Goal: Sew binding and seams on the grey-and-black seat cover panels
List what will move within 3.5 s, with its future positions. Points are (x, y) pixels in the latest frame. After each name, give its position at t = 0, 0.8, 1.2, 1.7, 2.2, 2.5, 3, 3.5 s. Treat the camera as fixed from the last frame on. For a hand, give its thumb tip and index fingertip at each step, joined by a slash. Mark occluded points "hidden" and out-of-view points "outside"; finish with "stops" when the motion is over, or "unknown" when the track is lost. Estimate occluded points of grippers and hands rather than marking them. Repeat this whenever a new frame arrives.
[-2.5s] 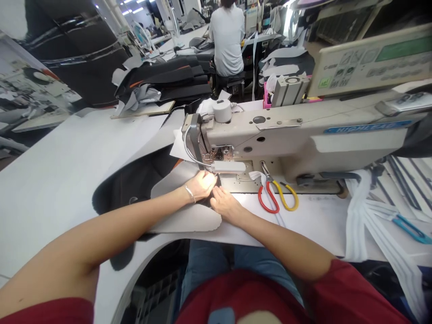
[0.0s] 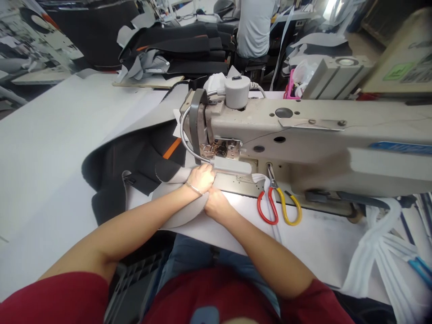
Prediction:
right hand: (203, 200)/(199, 201) (204, 197)/(199, 193) (204, 197)/(201, 195) (204, 198)/(201, 196) (206, 197)/(203, 197) (205, 198)/(203, 197) (208, 197)/(207, 198) (204, 193)/(201, 193)

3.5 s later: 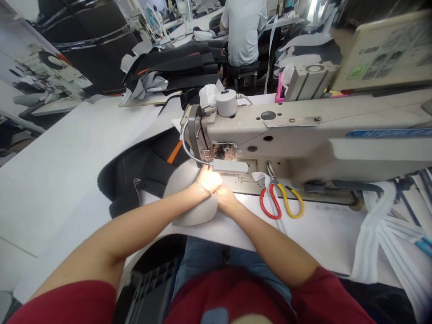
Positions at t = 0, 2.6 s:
grey-and-black seat cover: (154, 169) (161, 162)

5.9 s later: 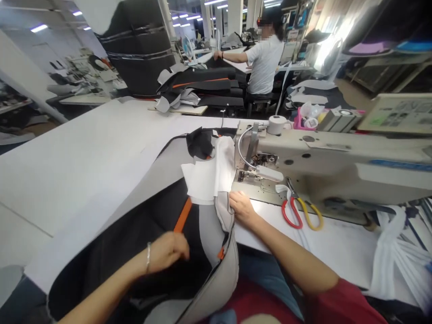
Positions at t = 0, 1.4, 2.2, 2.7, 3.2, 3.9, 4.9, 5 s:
grey-and-black seat cover: (159, 229) (195, 202) (191, 199) (201, 203) (206, 207) (206, 207) (193, 203) (193, 202)
white fabric binding strip: hidden hidden hidden hidden (280, 258) (256, 240) (253, 224) (252, 223)
right hand: (228, 200)/(229, 206) (248, 189)/(245, 195) (247, 188)/(243, 194) (297, 231)/(297, 238) (283, 241)/(285, 243) (265, 223)/(261, 221) (248, 194)/(245, 194) (248, 194)/(244, 194)

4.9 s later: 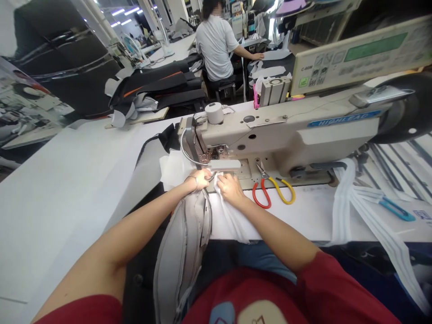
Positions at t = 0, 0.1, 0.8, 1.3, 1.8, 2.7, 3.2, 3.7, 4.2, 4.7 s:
grey-and-black seat cover: (154, 221) (154, 220) (154, 219) (145, 222) (137, 225) (152, 212) (155, 214) (147, 221) (145, 215) (180, 180)
white fabric binding strip: (233, 214) (231, 214) (229, 213) (229, 213) (228, 215) (230, 217) (229, 216) (226, 214) (228, 214) (222, 220)
left hand: (206, 184)/(208, 184) (205, 184)/(209, 184) (207, 185)/(212, 182) (211, 185)/(214, 184) (211, 184)/(214, 181) (216, 193)/(214, 183) (211, 186)/(212, 183) (206, 189)/(209, 186) (208, 191)/(213, 189) (210, 192)/(211, 192)
right hand: (222, 186)/(219, 187) (221, 187)/(218, 188) (218, 187)/(213, 183) (218, 183)/(213, 178) (216, 183)/(213, 178) (219, 184)/(216, 178) (221, 191)/(217, 193) (218, 191)/(215, 192) (217, 187)/(215, 183) (214, 194)/(216, 191)

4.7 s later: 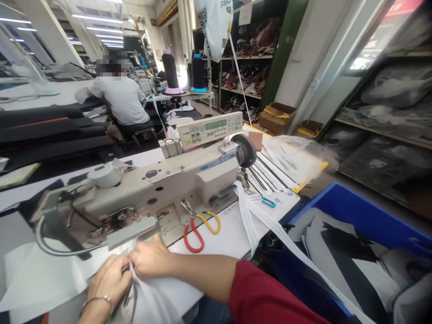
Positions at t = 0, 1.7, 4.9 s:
grey-and-black seat cover: (44, 293) outside outside
white fabric binding strip: (150, 302) (139, 292) (139, 292)
left hand: (125, 269)/(127, 269) (114, 271)/(122, 272) (150, 323)/(156, 302)
right hand: (131, 270)/(135, 262) outside (180, 201)/(168, 195)

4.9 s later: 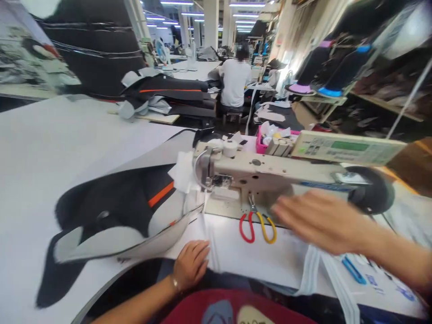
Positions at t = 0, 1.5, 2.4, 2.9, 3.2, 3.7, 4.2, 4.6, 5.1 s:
grey-and-black seat cover: (128, 212) (129, 199) (129, 203) (129, 204) (130, 206) (140, 202) (144, 189) stops
left hand: (203, 258)/(210, 250) (189, 215)/(202, 201) (195, 215)/(200, 205) (196, 214)/(199, 199) unknown
right hand: (292, 211)/(277, 195) (205, 212)/(202, 211) (204, 209)/(201, 207) (203, 209)/(201, 206) (204, 206)/(201, 200) (207, 205)/(204, 199) (207, 211)/(206, 210) (206, 210)/(204, 210) (208, 208)/(206, 201)

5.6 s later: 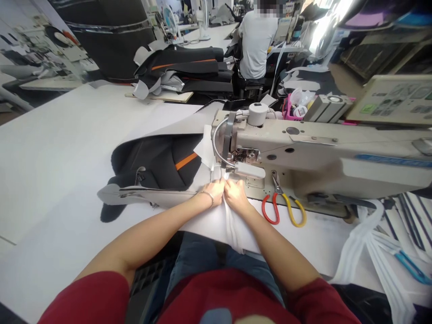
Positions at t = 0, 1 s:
left hand: (219, 195)/(224, 181) (213, 191)/(213, 189)

